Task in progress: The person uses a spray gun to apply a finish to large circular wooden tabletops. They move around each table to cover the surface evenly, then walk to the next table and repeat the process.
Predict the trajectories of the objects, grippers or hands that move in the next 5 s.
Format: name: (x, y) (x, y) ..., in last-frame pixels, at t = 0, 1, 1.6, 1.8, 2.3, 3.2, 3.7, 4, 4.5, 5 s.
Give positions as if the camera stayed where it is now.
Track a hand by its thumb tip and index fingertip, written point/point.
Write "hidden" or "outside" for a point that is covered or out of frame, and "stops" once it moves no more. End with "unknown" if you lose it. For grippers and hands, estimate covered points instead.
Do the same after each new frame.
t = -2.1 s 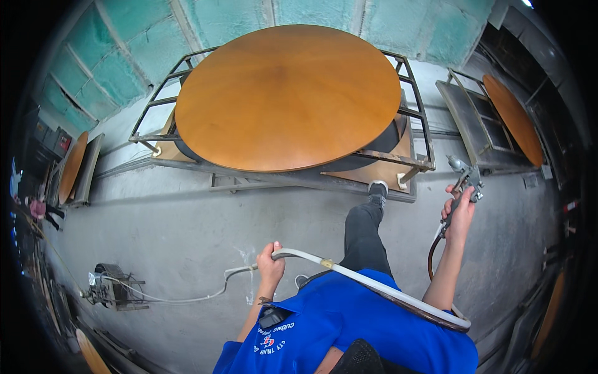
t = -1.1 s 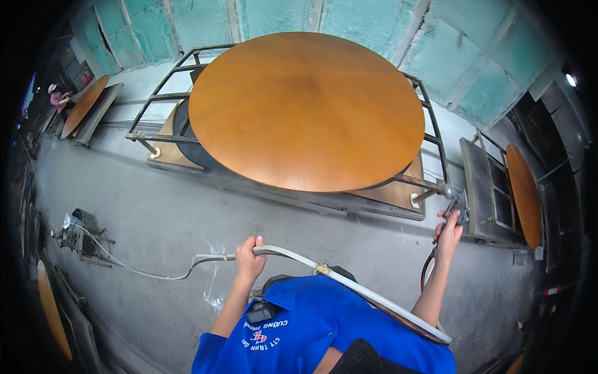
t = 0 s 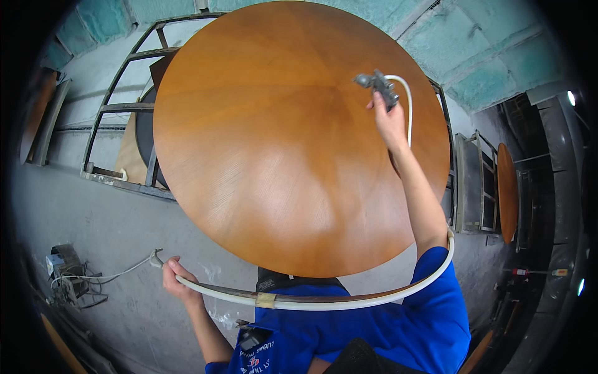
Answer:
metal spray gun: (379, 86) (384, 0) (423, 27) (434, 37) (377, 8) (438, 56) (447, 68) (388, 25) outside (428, 55)
white and brown spray hoses: (265, 300) (230, 267) (242, 250) (248, 245) (242, 261) (267, 247) (272, 247) (242, 260) (210, 282) (274, 265)
left hand: (170, 262)/(177, 261) (161, 260)/(166, 259) (173, 239)/(175, 240) (177, 234)/(178, 234) (168, 258)/(171, 257) (186, 233)/(190, 240) (186, 231)/(189, 232) (154, 249)/(163, 254) (139, 281)/(150, 283) (189, 257)/(190, 256)
right hand: (374, 95)/(372, 102) outside/(375, 7) (418, 26)/(418, 32) (428, 35)/(433, 43) (373, 8)/(373, 15) (434, 55)/(436, 62) (443, 66)/(446, 75) (382, 25)/(384, 31) outside/(297, 0) (423, 55)/(423, 61)

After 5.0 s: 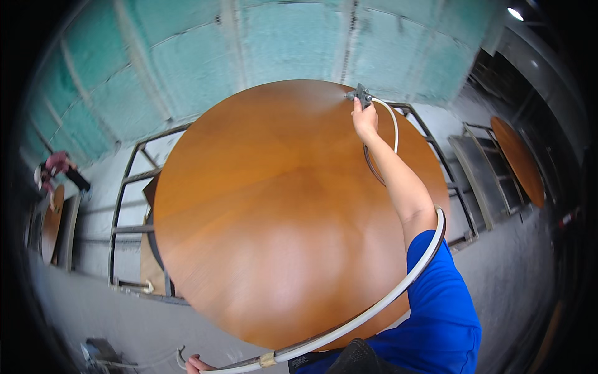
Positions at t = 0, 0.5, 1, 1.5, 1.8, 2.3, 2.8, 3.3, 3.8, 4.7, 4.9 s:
metal spray gun: (362, 95) (431, 113) (278, 100) (188, 126) (280, 108) (440, 129) (383, 128) (199, 141) (276, 137) (440, 156) (372, 153)
white and brown spray hoses: (267, 359) (278, 344) (245, 366) outside outside (290, 356) (272, 372) outside outside outside outside
left hand: (193, 361)/(196, 359) (197, 341)/(200, 339) (165, 371)/(174, 370) outside (160, 368)/(170, 369) (194, 341)/(197, 339) (168, 356)/(175, 354) outside outside/(159, 373) outside/(196, 373) outside
right hand: (354, 100)/(361, 104) (424, 114)/(433, 120) (270, 105)/(279, 106) (185, 133)/(194, 137) (275, 115)/(285, 117) (436, 129)/(439, 136) (376, 134)/(381, 136) (194, 149)/(202, 154) (270, 145)/(279, 147) (436, 161)/(441, 164) (364, 160)/(366, 161)

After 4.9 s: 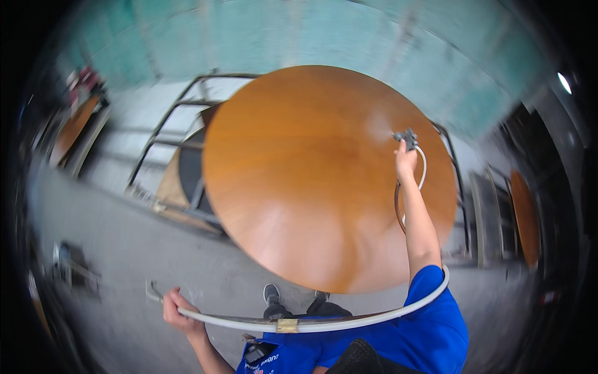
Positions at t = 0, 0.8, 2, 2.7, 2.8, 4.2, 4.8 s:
metal spray gun: (407, 139) (289, 112) (417, 166) (294, 146) (307, 148) (315, 152) (366, 171)
white and brown spray hoses: (287, 325) (225, 342) (295, 343) (267, 351) (268, 351) (268, 351) (293, 345)
left hand: (171, 296)/(176, 293) (135, 312)/(143, 309) (186, 303)/(192, 299) (168, 324)/(174, 320) (170, 322)/(176, 317) (169, 325)/(174, 320) (192, 306)/(197, 302)
right hand: (400, 141)/(401, 144) (284, 118)/(291, 123) (411, 169)/(411, 172) (290, 151)/(294, 154) (303, 152)/(307, 155) (306, 159)/(308, 162) (362, 177)/(363, 177)

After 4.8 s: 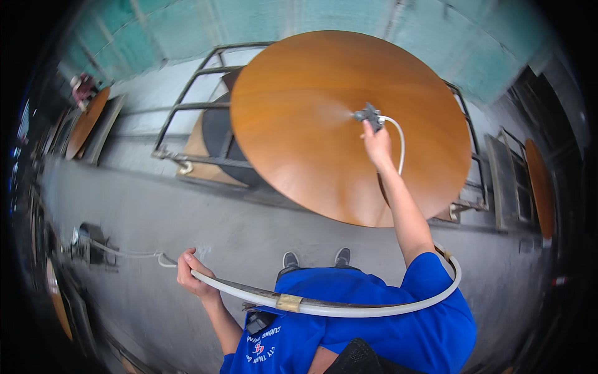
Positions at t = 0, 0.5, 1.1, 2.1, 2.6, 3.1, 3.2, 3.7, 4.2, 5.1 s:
metal spray gun: (369, 116) (503, 172) (370, 135) (488, 189) (469, 202) (305, 199) (318, 206) (499, 249) (448, 285) (485, 290)
white and brown spray hoses: (289, 303) (314, 294) (303, 321) (299, 312) (289, 325) (247, 356) (239, 364) (248, 358) outside (250, 360)
left hand: (185, 257)/(191, 254) (230, 237)/(232, 236) (184, 270)/(191, 265) (219, 247)/(222, 243) (216, 255)/(220, 252) (163, 280)/(170, 278) (160, 283)/(167, 280) (171, 287)/(178, 282) (177, 286)/(183, 284) (176, 290)/(180, 286)
right hand: (365, 122)/(367, 124) (499, 170)/(500, 177) (364, 140)/(362, 149) (485, 190)/(485, 193) (467, 205)/(465, 209) (302, 209)/(304, 224) (313, 215)/(316, 222) (493, 252)/(492, 253) (437, 290)/(428, 300) (478, 293)/(475, 294)

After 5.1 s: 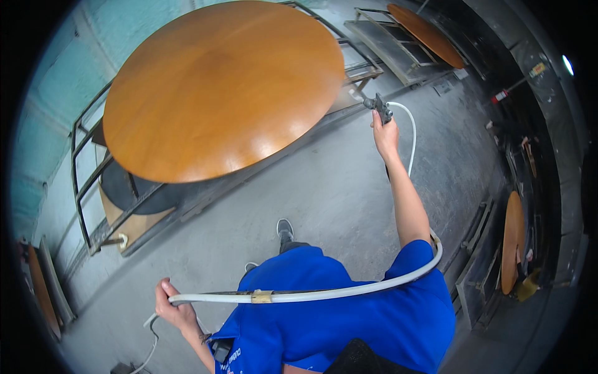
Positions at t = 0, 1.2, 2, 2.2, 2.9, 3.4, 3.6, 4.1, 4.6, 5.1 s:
metal spray gun: (379, 107) (192, 212) (90, 137) (80, 132) (170, 243) (249, 264) (230, 256) (181, 224) (208, 323) outside
white and brown spray hoses: (262, 296) (67, 266) (119, 314) (133, 304) (186, 303) (195, 311) (176, 313) (146, 274) (164, 329) outside
left hand: (163, 282)/(166, 281) (120, 332)/(129, 330) (125, 325)/(131, 322) (122, 319)/(128, 317) (162, 307)/(162, 307) (177, 318)/(176, 318) (151, 308)/(152, 307) (117, 258)/(118, 257) (132, 317)/(134, 314) outside
right hand: (374, 112)/(376, 117) (194, 223)/(199, 200) (87, 140)/(86, 131) (82, 135)/(83, 123) (165, 249)/(174, 251) (249, 272)/(244, 269) (230, 263)/(226, 264) (181, 233)/(181, 240) (210, 330)/(208, 329) outside

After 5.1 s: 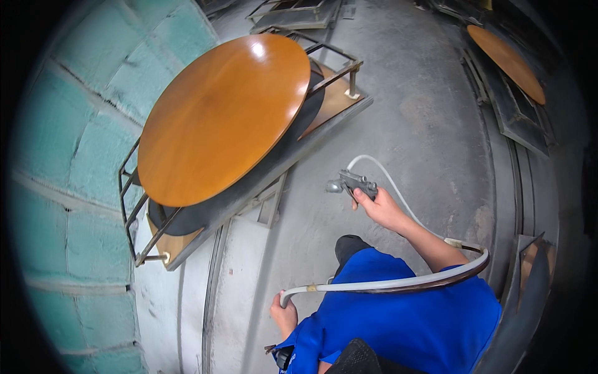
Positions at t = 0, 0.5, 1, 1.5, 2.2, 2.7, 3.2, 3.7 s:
metal spray gun: (354, 184) (385, 100) (347, 41) (311, 183) (290, 239) (298, 229) (295, 224) (298, 239)
white and brown spray hoses: (312, 288) (329, 263) (299, 243) (305, 260) (344, 261) (315, 254) (308, 260) (355, 265)
left hand: (283, 294)/(283, 294) (298, 281)/(297, 286) (287, 271)/(281, 275) (264, 276)/(269, 278) (315, 283)/(315, 286) (311, 279)/(314, 282) (304, 291)/(310, 293) (343, 293)/(349, 294)
right hand: (352, 190)/(354, 202) (384, 105)/(384, 115) (344, 43)/(345, 50) (314, 185)/(318, 190) (294, 245)/(297, 238) (302, 229)/(310, 229) (298, 221)/(305, 224) (298, 237)/(311, 239)

